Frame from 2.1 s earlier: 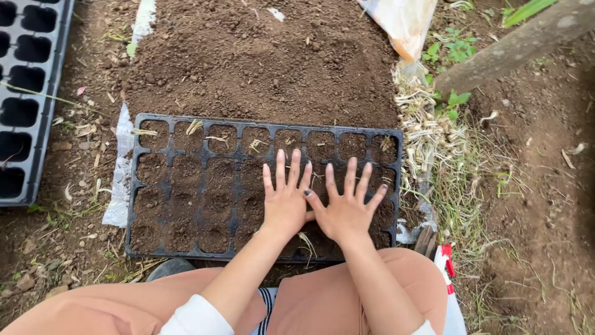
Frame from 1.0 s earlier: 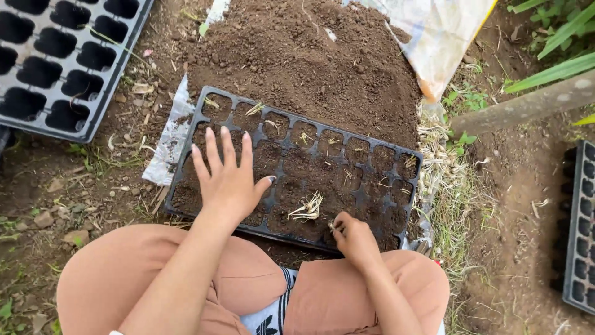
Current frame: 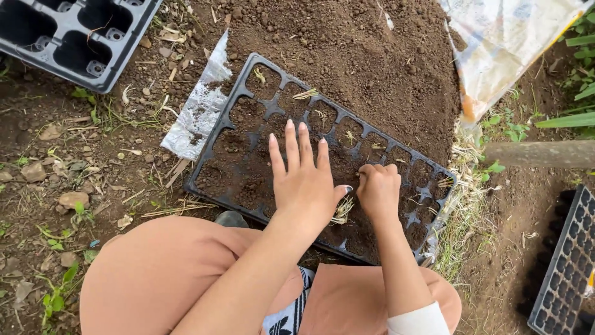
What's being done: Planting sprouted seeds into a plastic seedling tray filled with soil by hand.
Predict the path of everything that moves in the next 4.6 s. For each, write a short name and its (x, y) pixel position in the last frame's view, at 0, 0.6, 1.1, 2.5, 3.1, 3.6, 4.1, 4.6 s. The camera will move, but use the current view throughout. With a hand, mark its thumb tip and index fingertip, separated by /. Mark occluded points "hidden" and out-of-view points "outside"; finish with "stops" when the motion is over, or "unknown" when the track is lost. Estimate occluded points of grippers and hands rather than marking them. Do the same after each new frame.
left hand: (346, 187)/(320, 143) (335, 195)/(317, 151) (354, 206)/(348, 168) (364, 206)/(358, 164) (365, 206)/(359, 163) (362, 209)/(360, 163) (358, 204)/(363, 164) (356, 205)/(361, 160)
right hand: (365, 178)/(362, 174) (360, 174)/(358, 172) (359, 208)/(372, 196) (374, 182)/(378, 167) (371, 178)/(372, 176) (381, 189)/(397, 158) (362, 185)/(373, 161) (365, 184)/(374, 162)

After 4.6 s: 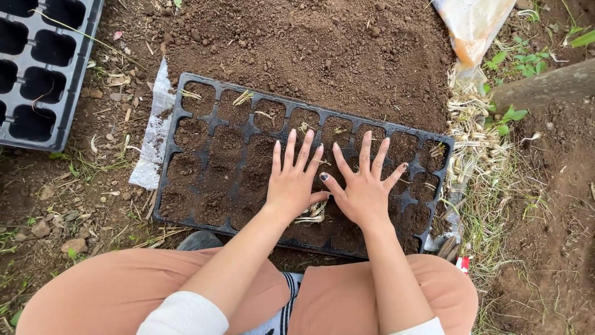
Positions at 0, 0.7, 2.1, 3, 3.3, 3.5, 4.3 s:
left hand: (329, 196)/(322, 147) (333, 198)/(320, 147) (317, 178)/(316, 151) (259, 189)/(255, 194) (267, 190)/(261, 178) (269, 190)/(262, 176) (313, 231)/(313, 225)
right hand: (323, 173)/(334, 146) (337, 154)/(335, 149) (346, 187)/(348, 186) (340, 214)/(336, 204) (336, 216)/(336, 200) (340, 209)/(339, 197) (340, 208)/(338, 198)

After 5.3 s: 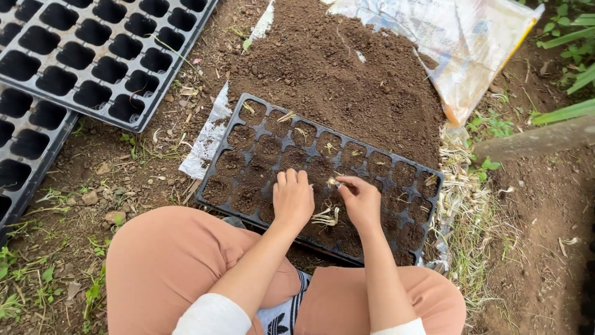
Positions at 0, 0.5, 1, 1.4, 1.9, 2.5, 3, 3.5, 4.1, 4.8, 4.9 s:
pale sprouted seed: (333, 181) hidden hidden hidden (322, 168) stops
pale sprouted seed: hidden hidden hidden hidden hidden hidden hidden hidden (322, 217) (336, 209) (328, 189)
left hand: (309, 187)/(303, 181) (295, 190)/(294, 165) (301, 192)/(297, 168) (307, 194)/(300, 170) (304, 187)/(310, 158) (318, 190)/(314, 157) (321, 191)/(320, 158) (309, 189)/(319, 161) (288, 190)/(274, 147) (246, 176)/(237, 135) (253, 182)/(250, 146)
right hand: (340, 187)/(338, 178) (326, 167)/(324, 167) (326, 166)/(323, 170) (322, 167)/(322, 163) (307, 178)/(319, 174) (313, 174)/(323, 161) (314, 172)/(327, 158) (311, 174)/(323, 167) (330, 232)/(333, 221) (335, 215)/(335, 203) (323, 195)/(324, 186)

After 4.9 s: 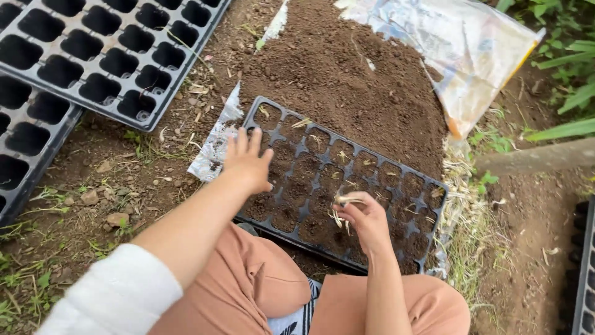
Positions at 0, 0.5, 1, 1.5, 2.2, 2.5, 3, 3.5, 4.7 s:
pale sprouted seed: (348, 198) (314, 163) (310, 165) stops
left hand: (273, 189)/(268, 151) (270, 186)/(281, 153) (267, 184)/(281, 154) (301, 196)/(295, 154) (304, 196)/(301, 152) (301, 200)/(302, 157) (298, 197)/(299, 157) (301, 197)/(303, 157) (261, 187)/(254, 133)
right hand: (342, 204)/(343, 194) (317, 167)/(312, 162) (314, 165)/(307, 165) (316, 169)/(321, 162) (303, 171)/(318, 156) (296, 174)/(312, 161) (296, 173)/(314, 163) (297, 173)/(311, 161) (343, 224)/(344, 218)

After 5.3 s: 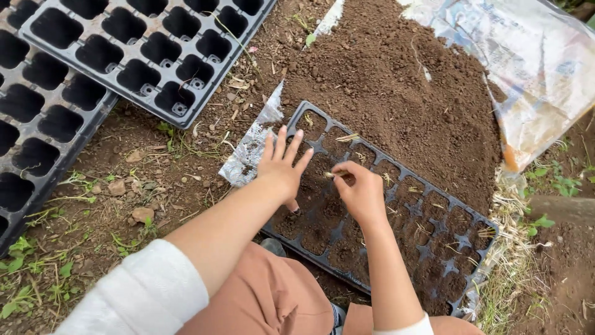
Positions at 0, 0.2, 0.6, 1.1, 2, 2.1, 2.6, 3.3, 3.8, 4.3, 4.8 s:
pale sprouted seed: (377, 252) (377, 252) (377, 252) (377, 252) (377, 252) (377, 252) (375, 250) (372, 247) (367, 248) (384, 253) (405, 286)
left hand: (298, 209)/(308, 150) (307, 217)/(312, 157) (298, 211)/(309, 160) (320, 224)/(310, 164) (306, 203)/(319, 158) (305, 200)/(316, 159) (312, 211)/(312, 145) (279, 198)/(270, 135) (279, 193)/(271, 134) (367, 230)/(371, 211) (399, 291)/(406, 291)
right hand: (340, 178)/(334, 170) (331, 168)/(325, 163) (325, 168)/(320, 167) (335, 185)/(345, 170) (307, 180)/(326, 173) (307, 186)/(325, 182) (355, 230)/(370, 213) (381, 258)/(383, 254) (366, 253)/(370, 245) (385, 261)/(386, 256) (392, 290)/(404, 282)

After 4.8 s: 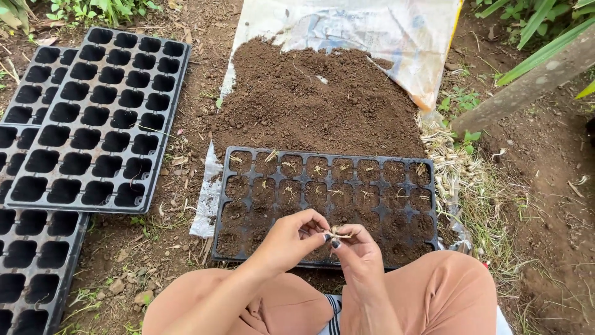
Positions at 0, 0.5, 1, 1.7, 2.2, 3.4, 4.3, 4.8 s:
pale sprouted seed: (336, 234) (337, 236) (329, 233) (245, 182) hidden (255, 173) stops
left hand: (325, 238)/(328, 235) (323, 241)/(330, 237) (322, 237)/(334, 223) (207, 220)/(204, 206) (204, 216)/(205, 203) (243, 201)/(227, 174) (245, 192)/(235, 170) unknown
right hand: (333, 243)/(339, 233) (348, 241)/(344, 227) (336, 244)/(332, 228) (245, 179)/(242, 177) (241, 179)/(245, 184) (221, 198)/(243, 181) (233, 196)/(250, 171) (408, 209)/(424, 214)

